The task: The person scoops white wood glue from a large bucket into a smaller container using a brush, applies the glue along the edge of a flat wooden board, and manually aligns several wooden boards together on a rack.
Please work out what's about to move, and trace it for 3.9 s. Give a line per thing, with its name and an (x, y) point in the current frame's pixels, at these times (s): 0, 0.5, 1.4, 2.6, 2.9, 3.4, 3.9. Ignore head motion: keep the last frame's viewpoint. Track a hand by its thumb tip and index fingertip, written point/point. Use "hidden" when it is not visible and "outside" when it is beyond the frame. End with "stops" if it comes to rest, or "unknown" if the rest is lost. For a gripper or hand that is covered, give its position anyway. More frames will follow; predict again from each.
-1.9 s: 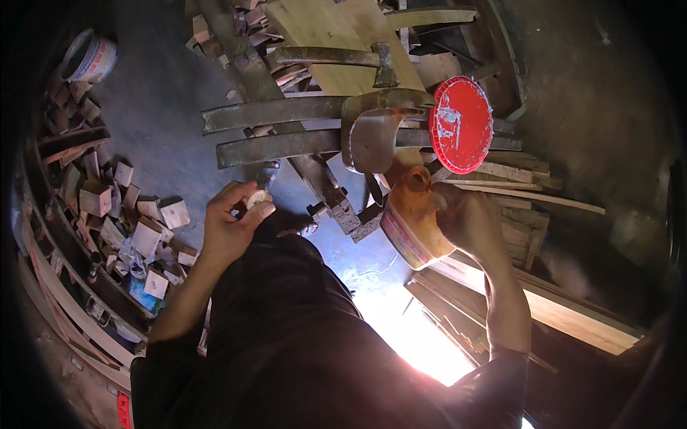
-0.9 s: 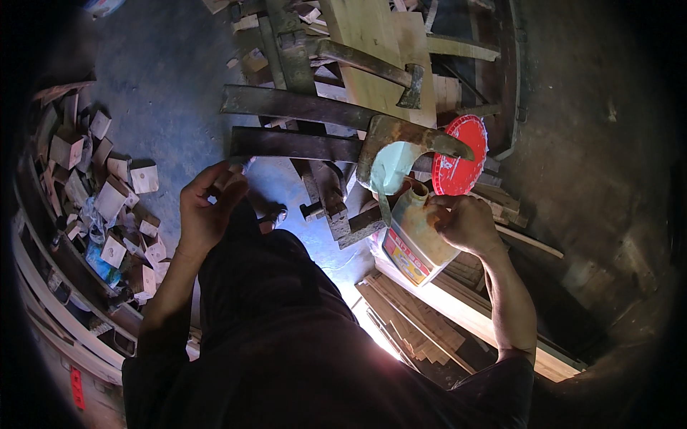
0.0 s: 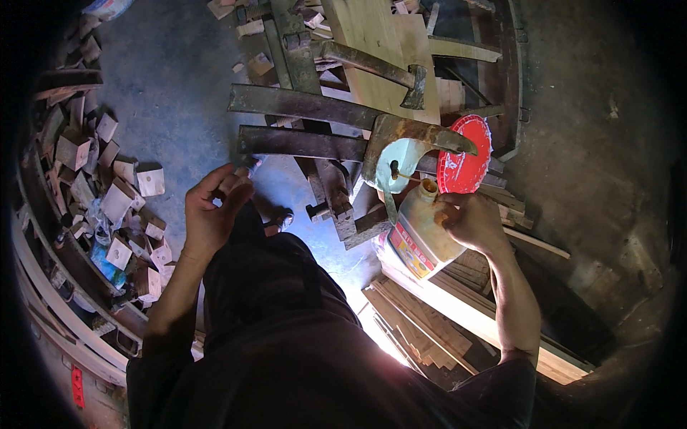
yellow plastic jug: (421, 232) (420, 228) (415, 288) (374, 193) (378, 203) stops
small round jug cap: (234, 182) (300, 181) (434, 286) (388, 191) (392, 201) stops
red bucket lid: (464, 156) (464, 156) (464, 156) (465, 147) (496, 191) (422, 244) (405, 238)
left hand: (247, 191)/(237, 167) (311, 198)/(306, 167) (430, 297)/(444, 293) (441, 168)/(440, 152) (460, 216)/(468, 205) (406, 250)/(409, 250) (390, 256)/(392, 253)
right hand: (446, 220)/(441, 201) (449, 234)/(449, 208) (424, 305)/(442, 300) (378, 207)/(381, 202) (377, 215)/(378, 211) (377, 266)/(374, 263) (387, 257)/(381, 256)

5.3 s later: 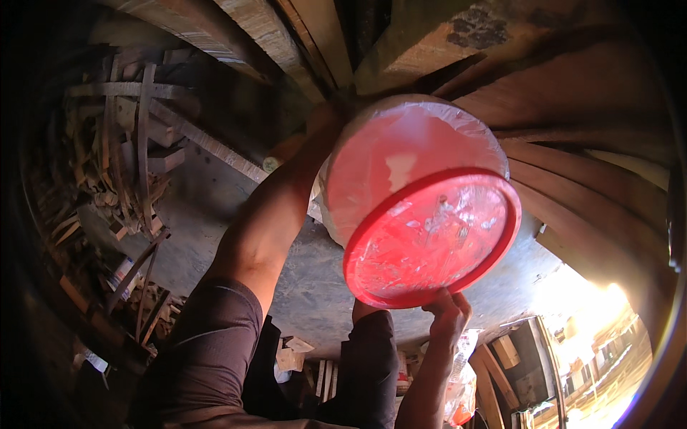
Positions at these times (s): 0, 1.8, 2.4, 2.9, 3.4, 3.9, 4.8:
red bucket lid: (432, 238) (397, 232) (397, 232) (397, 232) (397, 232) (397, 232) hidden
cut-open plastic glue container: (89, 380) (89, 380) (87, 364) (85, 356) (85, 358) (81, 370) (75, 345)
thin glue brush: (106, 383) (106, 383) (96, 378) (91, 372) (89, 362) (80, 371) (75, 342)
left hand: (346, 108)/(339, 112) (152, 392)/(146, 389) (80, 357)/(68, 338) (77, 349)/(65, 336) (83, 356)/(69, 350) (81, 365)/(73, 362) (79, 342)/(74, 343)
right hand: (444, 287)/(439, 287) (292, 368)/(296, 353) (105, 366)/(94, 363) (97, 367)/(97, 368) (99, 362)/(99, 361) (85, 365)/(85, 365) (75, 333)/(74, 333)

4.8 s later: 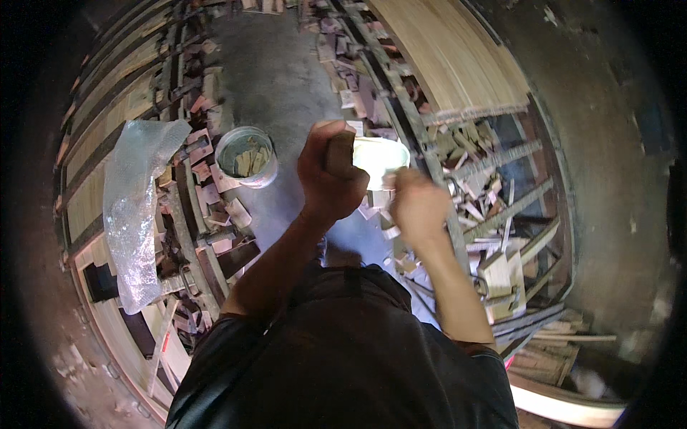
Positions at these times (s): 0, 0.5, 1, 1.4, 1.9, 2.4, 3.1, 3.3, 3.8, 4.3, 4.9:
cut-open plastic glue container: (369, 161) (309, 79) (338, 9) outside outside outside outside outside outside outside outside
thin glue brush: (391, 177) (379, 72) (368, 15) outside outside outside outside outside outside outside outside
left hand: (350, 168)/(345, 129) (297, 85)/(283, 58) (326, 8)/outside outside outside outside outside outside outside outside outside
right hand: (400, 184)/(403, 182) (354, 100)/(349, 98) (356, 31)/(352, 30) (359, 2)/outside outside outside outside outside outside outside outside

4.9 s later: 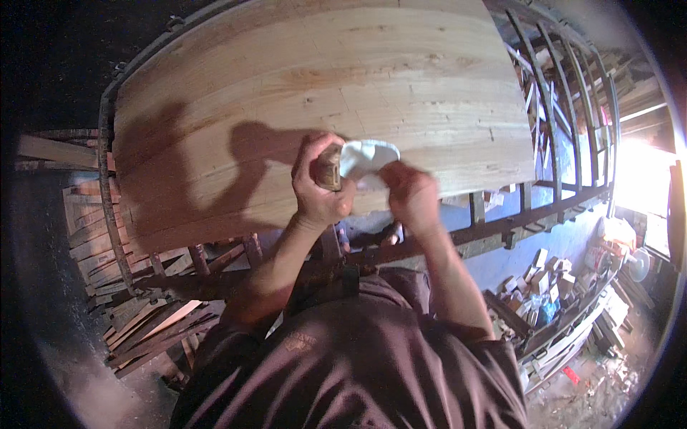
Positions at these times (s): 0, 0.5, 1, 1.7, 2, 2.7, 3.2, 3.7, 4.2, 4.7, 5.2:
cut-open plastic glue container: (359, 164) (358, 159) (363, 161) (372, 192) (370, 168) (370, 168) (371, 170) (377, 170) (377, 168) (384, 168) (377, 167)
thin glue brush: (379, 172) (362, 167) (370, 168) (395, 201) (392, 185) (389, 181) (396, 179) (400, 177) (400, 172) (402, 178) (377, 173)
left hand: (340, 174)/(331, 136) (350, 170)/(334, 122) (350, 173)/(347, 132) (364, 193)/(366, 163) (357, 172)/(357, 141) (356, 175)/(355, 143) (359, 172)/(356, 142) (365, 171)/(359, 144) (368, 171)/(361, 145) (367, 174)/(362, 145) (363, 175)/(360, 146)
right hand: (385, 174)/(384, 174) (369, 176)/(370, 173) (380, 176)/(376, 171) (399, 210)/(395, 207) (396, 190)/(396, 189) (392, 189)/(393, 182) (398, 182)/(400, 178) (402, 177)/(404, 179) (408, 177)/(405, 172) (407, 184)/(407, 184) (382, 186)/(377, 180)

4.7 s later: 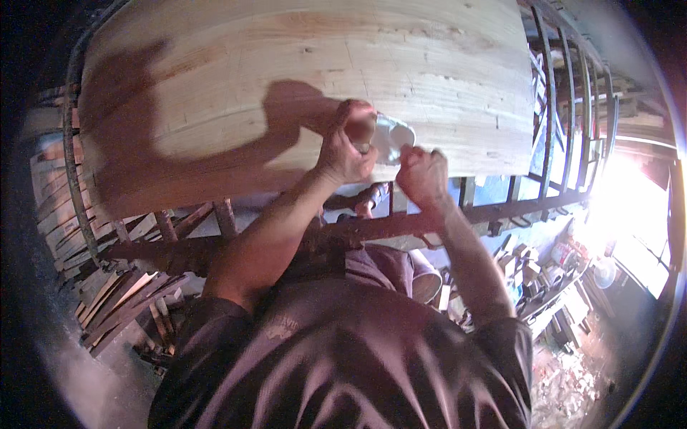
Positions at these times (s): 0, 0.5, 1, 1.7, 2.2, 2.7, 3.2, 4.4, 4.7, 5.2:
cut-open plastic glue container: (381, 136) (381, 133) (377, 135) (382, 133) (376, 133) (379, 133) (377, 134) (373, 150) stops
thin glue brush: (401, 151) (379, 142) (403, 134) (390, 147) (396, 135) (373, 141) (386, 132) hidden hidden hidden
set of long pale wooden boards: (306, 80) (306, 80) (306, 80) (306, 80) (306, 80) (306, 80) (306, 80) (306, 80) (327, 87) (318, 107)
left hand: (367, 143)/(368, 110) (363, 144)/(367, 112) (356, 141)/(361, 108) (362, 142)/(365, 112) (368, 142)/(366, 112) (351, 147)/(364, 109) (359, 145)/(363, 113) (265, 89)/(249, 72) (277, 18)/(266, 3) (294, 17)/(280, 0)
right hand: (407, 159)/(406, 159) (379, 158)/(374, 150) (392, 155)/(389, 147) (387, 162)/(385, 159) (391, 147)/(395, 135) (372, 160)/(368, 146) (382, 157)/(380, 139) (518, 76)/(524, 77) (518, 54)/(513, 59) (523, 64)/(521, 68)

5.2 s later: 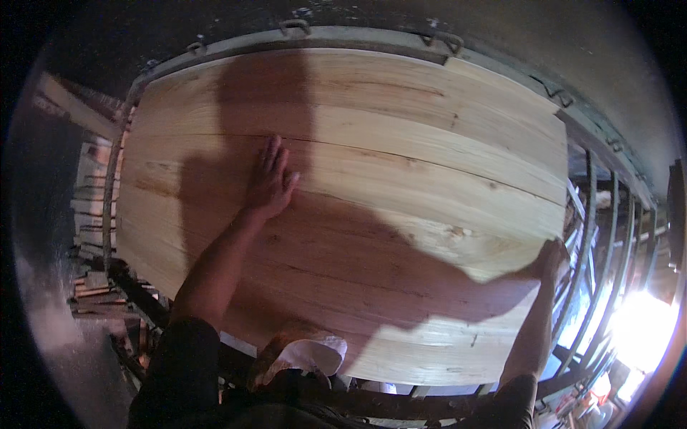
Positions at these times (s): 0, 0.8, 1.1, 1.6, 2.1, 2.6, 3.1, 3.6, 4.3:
set of long pale wooden boards: (333, 241) (285, 197) (285, 197) (285, 197) (285, 197) (285, 197) (293, 222) (302, 242) (314, 242)
left hand: (294, 173)/(284, 148) (272, 227)/(263, 202) (273, 259)/(262, 231) (200, 280)/(197, 258) (134, 213)/(128, 202) (133, 144)/(131, 141) (137, 134)/(141, 130) (139, 137)/(141, 134) (144, 132)/(146, 128)
right hand: (558, 244)/(556, 245) (491, 361)/(505, 340) outside (212, 377)/(214, 360) (197, 268)/(206, 246) (187, 259)/(198, 245) (179, 256)/(191, 242) (229, 145)/(236, 132) (258, 144)/(267, 135)

